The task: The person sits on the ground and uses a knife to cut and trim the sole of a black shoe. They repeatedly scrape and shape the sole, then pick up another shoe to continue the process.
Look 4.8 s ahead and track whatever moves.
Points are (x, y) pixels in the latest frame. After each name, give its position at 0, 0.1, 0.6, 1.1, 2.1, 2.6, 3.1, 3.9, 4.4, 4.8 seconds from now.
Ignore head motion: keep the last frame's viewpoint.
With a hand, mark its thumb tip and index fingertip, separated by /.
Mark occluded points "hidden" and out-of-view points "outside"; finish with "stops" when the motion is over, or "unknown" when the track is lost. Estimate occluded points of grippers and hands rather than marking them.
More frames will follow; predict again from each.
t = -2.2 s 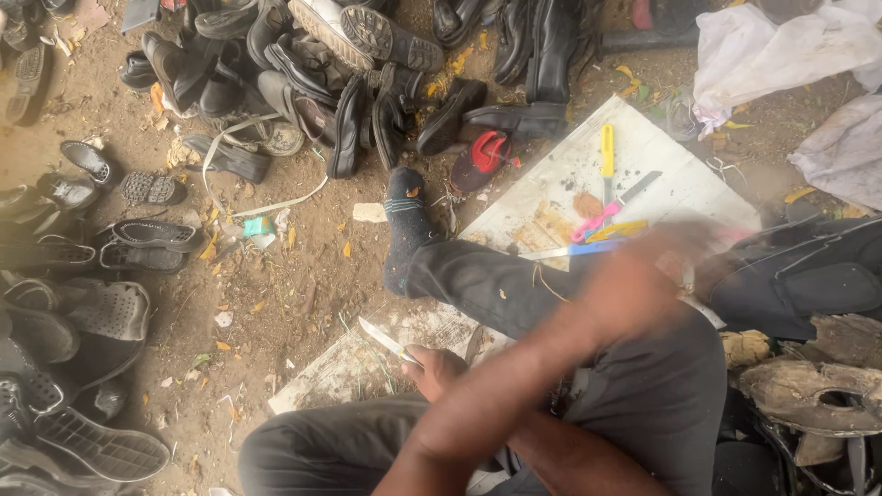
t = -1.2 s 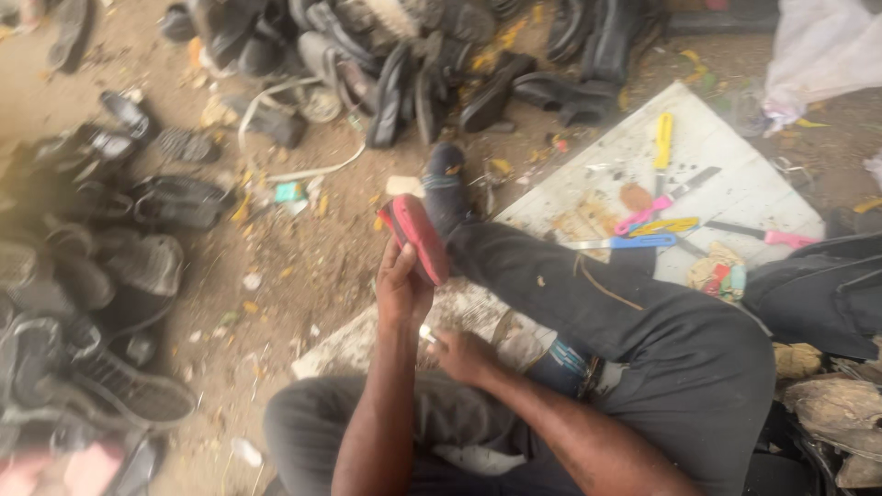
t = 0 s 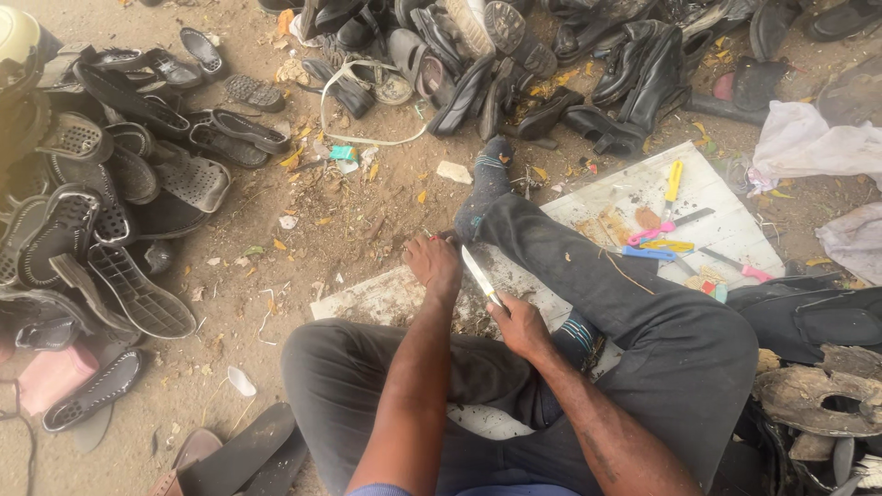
knife with pale handle: (481, 277) (481, 275) (462, 262) (463, 269) (453, 258) (451, 295) (470, 308) (521, 282) (497, 285) (492, 291)
small red shoe: (438, 238) (442, 239) (445, 240) (440, 230) (444, 241) (443, 237) (445, 245) (490, 252) (477, 247) (478, 246)
left hand: (454, 239)/(439, 254) (457, 244)/(444, 255) (447, 263)/(449, 263) (444, 259)/(448, 259) (443, 254)/(447, 261) (438, 247)/(440, 252) (435, 245)/(440, 247) (498, 265)/(497, 265) (488, 262)/(488, 263) (484, 258)/(486, 257)
right hand: (490, 305)/(493, 296) (490, 303)/(494, 296) (470, 282)/(472, 272) (471, 290)/(474, 278) (463, 279)/(466, 279) (453, 302)/(457, 310) (472, 336)/(472, 346) (521, 311)/(524, 315) (495, 299)/(501, 302) (488, 302)/(493, 306)

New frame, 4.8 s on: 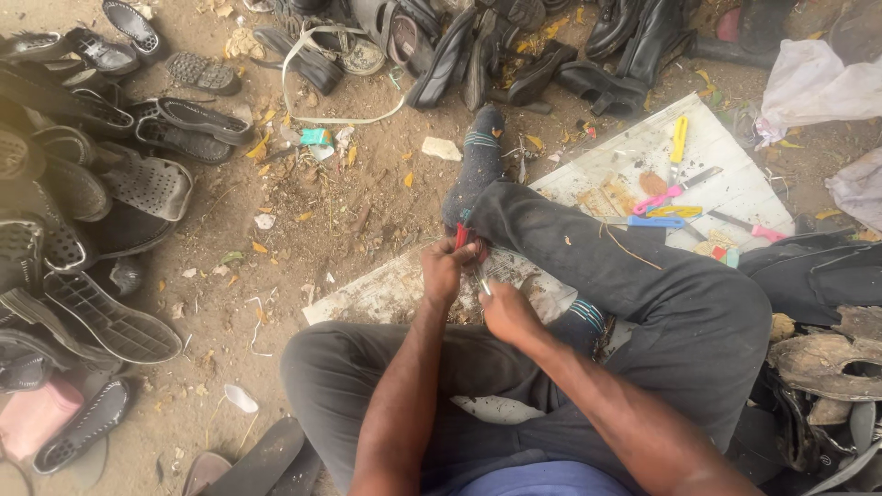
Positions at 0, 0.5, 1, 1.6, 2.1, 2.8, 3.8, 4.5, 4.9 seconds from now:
knife with pale handle: (484, 282) (482, 294) (476, 280) (487, 272) (480, 273) (453, 310) (479, 292) (470, 291) (461, 301)
small red shoe: (467, 242) (467, 246) (472, 243) (475, 231) (452, 229) (432, 245) (457, 231) (456, 229) (453, 238)
left hand: (472, 249)/(474, 247) (472, 244)/(474, 244) (470, 238)/(472, 236) (469, 250)/(470, 252) (457, 244)/(462, 247) (413, 233)/(416, 234) (475, 252)/(470, 253) (467, 239)/(473, 234) (453, 229)/(460, 228)
right hand: (481, 295)/(486, 297) (476, 308)/(474, 315) (470, 296)/(467, 304) (494, 292)/(495, 303) (488, 290)/(489, 288) (457, 325)/(463, 322) (480, 304)/(481, 308) (464, 298)/(467, 298) (456, 314)/(456, 313)

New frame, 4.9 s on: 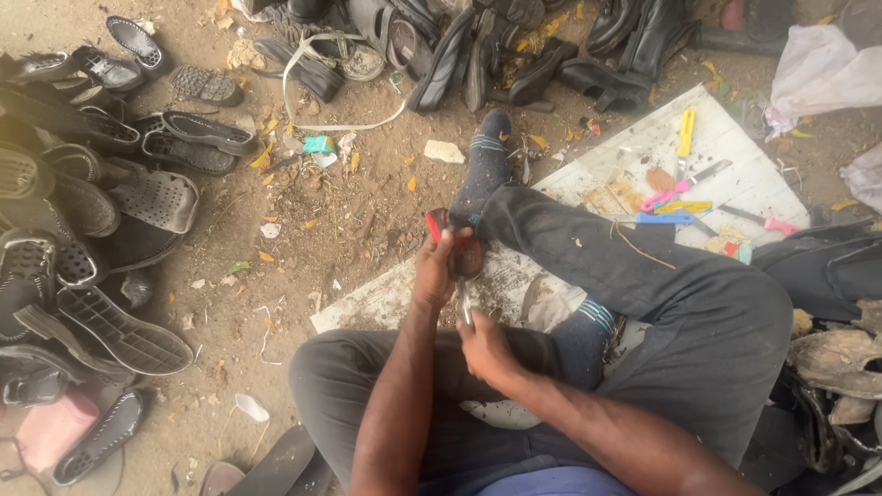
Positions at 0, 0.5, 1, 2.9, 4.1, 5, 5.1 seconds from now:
knife with pale handle: (466, 306) (460, 246) (444, 245) (491, 270) (501, 241) (479, 263) (479, 276)
small red shoe: (455, 242) (426, 232) (422, 241) (209, 210) hidden hidden hidden
black shoe: (482, 65) (482, 65) (482, 65) (482, 65) (482, 65) (413, 231) (421, 233)
left hand: (455, 234)/(462, 232) (430, 244)/(427, 239) (433, 247)/(429, 246) (271, 232)/(265, 208) (478, 277)/(481, 283) (436, 255)/(412, 243) (433, 251)/(421, 251)
right hand: (461, 319)/(461, 318) (470, 263)/(470, 242) (459, 271)/(457, 259) (510, 304)/(508, 281) (508, 272)/(511, 250) (497, 305)/(498, 278) (494, 307)/(496, 281)

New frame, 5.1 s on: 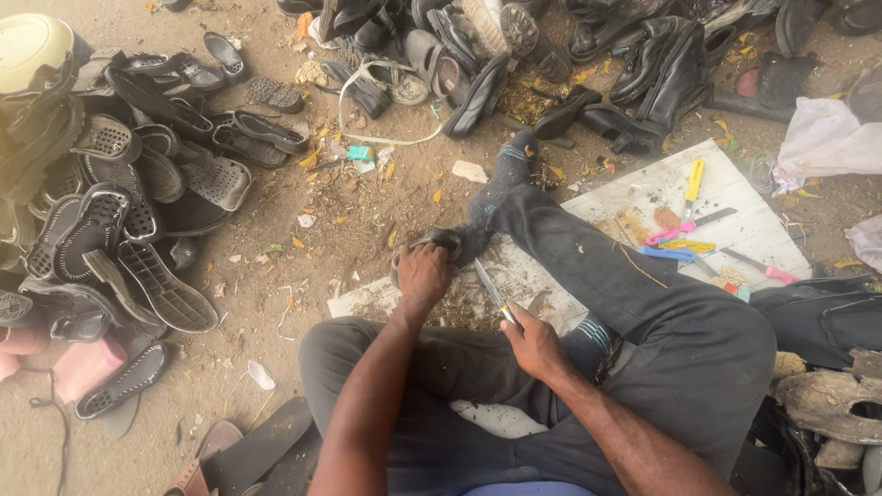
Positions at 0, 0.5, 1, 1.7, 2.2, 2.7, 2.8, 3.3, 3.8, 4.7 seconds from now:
knife with pale handle: (492, 289) (452, 260) (453, 267) (464, 304) (453, 296) (449, 309) (455, 314) (478, 275) (469, 264) (487, 298)
black shoe: (444, 248) (439, 248) (451, 245) (453, 252) (453, 248) (459, 256) (462, 259) (462, 261) (462, 255) (467, 240)
left hand: (452, 263)/(441, 262) (443, 271)/(443, 272) (449, 268)/(442, 268) (446, 266)/(439, 271) (447, 267)/(440, 268) (450, 278)/(448, 269) (450, 282)/(449, 274) (473, 276)/(471, 280) (469, 270)/(466, 273) (475, 252)/(484, 252)
right hand: (503, 320)/(508, 297) (471, 284)/(470, 265) (476, 293)/(475, 282) (468, 302)/(459, 302) (455, 303)/(449, 299) (448, 323)/(450, 310) (453, 323)/(456, 309) (484, 316)/(480, 300) (482, 297)/(478, 291) (486, 313)/(484, 314)

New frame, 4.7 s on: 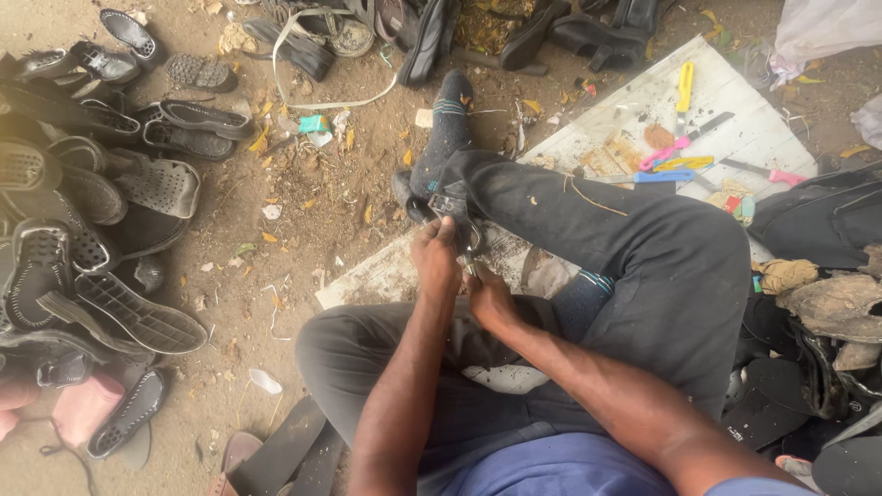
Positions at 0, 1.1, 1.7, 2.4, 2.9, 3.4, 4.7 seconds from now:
knife with pale handle: (470, 262) (498, 244) (485, 262) (479, 260) (482, 276) (463, 276) (487, 254)
black shoe: (433, 209) (438, 232) (432, 236) (423, 243) (422, 240) (425, 236) (445, 221)
left hand: (447, 218)/(457, 215) (477, 237)/(477, 228) (471, 231)/(468, 225) (458, 233)/(453, 226) (451, 226)/(447, 233) (446, 225)/(439, 236) (472, 244)/(462, 239)
right hand: (471, 278)/(470, 278) (501, 256)/(498, 249) (490, 275)/(489, 273) (492, 273)/(485, 265) (487, 296)/(486, 289) (463, 291)/(465, 288) (486, 260)/(486, 249)

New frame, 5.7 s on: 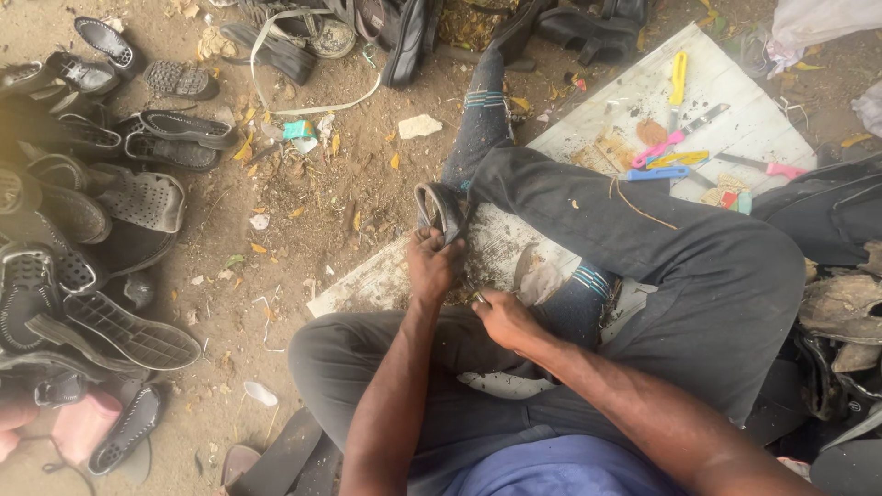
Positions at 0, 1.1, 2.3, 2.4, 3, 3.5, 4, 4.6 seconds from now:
knife with pale handle: (477, 295) (462, 332) (460, 285) (466, 288) (459, 294) (481, 270) (469, 268) (474, 266)
black shoe: (441, 216) (428, 240) (394, 259) (396, 265) (424, 297) (382, 233) (395, 237) (719, 130)
left hand: (459, 241)/(445, 237) (450, 238)/(447, 241) (424, 274)/(413, 274) (424, 285)/(412, 282) (449, 325)/(435, 325) (416, 259)/(400, 258) (403, 269)/(394, 255) (712, 228)/(710, 207)
right hand: (472, 300)/(473, 300) (465, 355)/(465, 335) (478, 298)/(473, 278) (479, 301)/(473, 284) (490, 310)/(491, 308) (502, 286)/(490, 271) (491, 292)/(485, 265) (496, 293)/(492, 262)

